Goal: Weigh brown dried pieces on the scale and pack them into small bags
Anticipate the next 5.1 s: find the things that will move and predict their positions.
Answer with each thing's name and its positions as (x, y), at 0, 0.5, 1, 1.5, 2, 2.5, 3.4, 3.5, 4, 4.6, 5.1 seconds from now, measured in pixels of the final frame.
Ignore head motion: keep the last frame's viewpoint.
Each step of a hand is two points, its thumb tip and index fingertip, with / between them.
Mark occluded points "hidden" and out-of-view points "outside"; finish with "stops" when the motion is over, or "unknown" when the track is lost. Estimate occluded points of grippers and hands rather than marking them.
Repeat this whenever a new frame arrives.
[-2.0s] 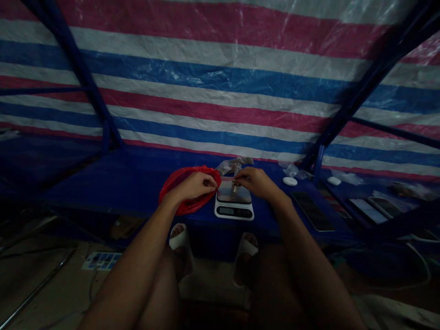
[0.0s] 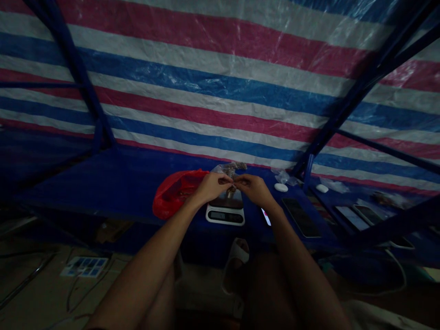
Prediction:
left hand: (232, 184)/(234, 183) (233, 185)/(236, 183) (230, 185)/(234, 185) (232, 187)/(234, 187) (233, 187)/(236, 187) (232, 188)/(234, 189) (237, 189)/(240, 184) (237, 188)/(240, 183) (219, 185)/(222, 185) (226, 198)/(231, 201) (227, 192)/(231, 195)
right hand: (234, 183)/(233, 182) (237, 180)/(234, 181) (236, 180)/(232, 181) (228, 185)/(224, 186) (239, 183)/(237, 183) (237, 189)/(234, 189) (241, 184)/(236, 184) (240, 184)/(236, 184) (241, 207)/(238, 207) (237, 218)/(234, 220) (237, 193)/(234, 193)

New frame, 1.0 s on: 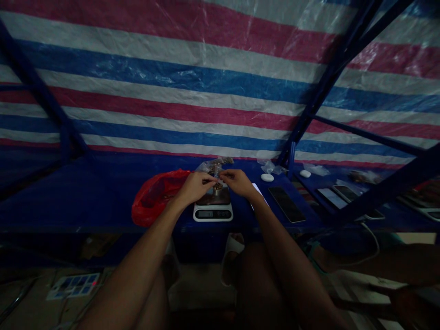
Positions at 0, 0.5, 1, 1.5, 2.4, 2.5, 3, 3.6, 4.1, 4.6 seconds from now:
left hand: (215, 181)/(220, 180) (217, 184)/(219, 183) (217, 183)/(221, 183) (217, 184)/(219, 185) (222, 184)/(225, 179) (221, 183)/(224, 178) (204, 182)/(208, 182) (212, 195)/(217, 197) (213, 189)/(216, 191) (221, 183)/(224, 183)
right hand: (221, 176)/(217, 177) (215, 182)/(210, 183) (223, 178)/(222, 178) (221, 185)/(219, 185) (225, 180)/(221, 180) (225, 179)/(221, 179) (227, 203)/(224, 203) (224, 214)/(221, 216) (222, 189)/(220, 189) (225, 187)/(223, 186)

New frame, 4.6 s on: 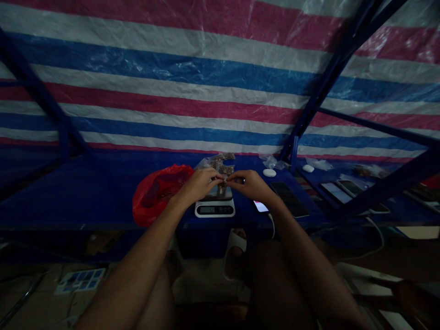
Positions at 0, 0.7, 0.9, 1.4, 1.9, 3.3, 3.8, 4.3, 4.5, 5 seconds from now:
small clear zip bag: (203, 164) (203, 164) (203, 164) (206, 162) (185, 150) (207, 179) (200, 177) (204, 179) (202, 180) (196, 179)
portion of brown dried pieces: (221, 187) (221, 187) (221, 187) (221, 187) (221, 187) (211, 184) (202, 176) hidden hidden hidden
left hand: (222, 180)/(226, 180) (221, 179)/(227, 176) (215, 172)/(221, 169) (212, 172)/(208, 158) (190, 143)/(184, 134) (212, 191)/(211, 167) (206, 184)/(200, 162) (208, 190)/(202, 163) (206, 191)/(203, 166) (196, 176)/(192, 162)
right hand: (227, 183)/(225, 183) (229, 180)/(225, 181) (231, 179)/(226, 178) (231, 178)/(226, 177) (229, 187)/(226, 179) (212, 187)/(204, 177) (197, 176)/(195, 172) (206, 183)/(200, 170) (207, 185)/(199, 173) (215, 188)/(212, 175)

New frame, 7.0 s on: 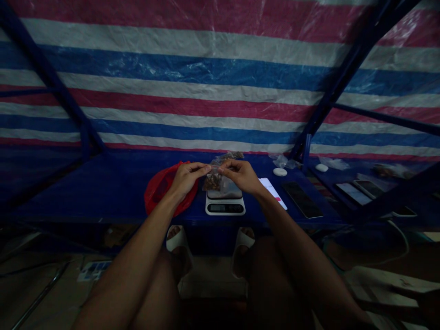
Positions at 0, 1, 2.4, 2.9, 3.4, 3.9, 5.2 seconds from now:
small clear zip bag: (215, 179) (204, 168) (204, 167) (208, 158) (204, 161) stops
small clear zip bag: hidden (234, 169) (234, 169) (234, 169) (233, 161) (189, 173) (191, 175)
portion of brown dried pieces: (212, 182) (204, 169) hidden hidden hidden hidden hidden
left hand: (213, 169)/(212, 170) (194, 167)/(195, 170) (170, 166)/(159, 155) (196, 169)/(199, 171) (196, 168)/(198, 170) (191, 170)/(190, 175) (184, 175)/(181, 179)
right hand: (217, 170)/(219, 173) (243, 182)/(244, 185) (203, 162)/(203, 163) (210, 152)/(211, 153) (234, 165)/(234, 164) (195, 174)/(193, 170) (198, 173)/(198, 178)

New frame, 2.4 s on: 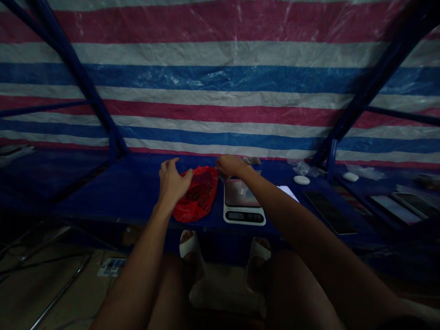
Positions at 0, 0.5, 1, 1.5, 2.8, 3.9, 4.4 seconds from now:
small clear zip bag: (221, 172) (226, 163) (221, 166) stops
small clear zip bag: (253, 175) (253, 175) (252, 167) (210, 179) (212, 181) (202, 184) (195, 186)
left hand: (190, 170)/(180, 160) (216, 175)/(218, 177) (216, 173)/(217, 176) (211, 176)/(209, 181) (204, 181)/(200, 184) (196, 196)/(195, 180) (199, 192)/(192, 187)
right hand: (221, 167)/(220, 168) (228, 157)/(228, 159) (252, 171)/(251, 170) (215, 180)/(212, 175) (217, 179)/(217, 184) (218, 176)/(217, 179) (216, 177)/(214, 180)

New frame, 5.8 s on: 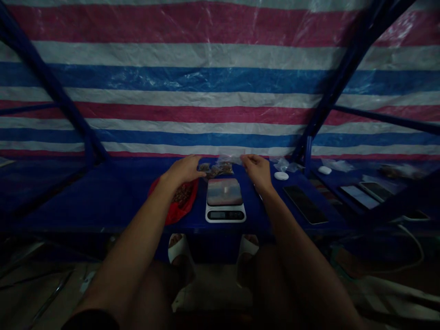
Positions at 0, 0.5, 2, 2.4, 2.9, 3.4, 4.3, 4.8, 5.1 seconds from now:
small clear zip bag: (232, 156) (240, 174) (242, 180) (242, 180) (242, 180) (242, 180) (242, 180) hidden hidden
small clear zip bag: (214, 171) (215, 172) (181, 184) (185, 187) (183, 189) (176, 184) (174, 186) (201, 166) (205, 168)
left hand: (207, 174)/(206, 162) (208, 178)/(208, 181) (178, 181)/(177, 173) (183, 186)/(181, 181) (196, 202)/(190, 175) (183, 177)/(184, 174) (177, 197)/(175, 188) (209, 169)/(201, 170) (220, 160)/(210, 165)
right hand: (241, 156)/(239, 161) (246, 170)/(247, 177) (188, 180)/(189, 188) (191, 187)/(194, 190) (192, 186)/(193, 192) (196, 171)/(202, 180) (200, 175)/(206, 184) (226, 166)/(226, 170) (228, 168)/(227, 172)

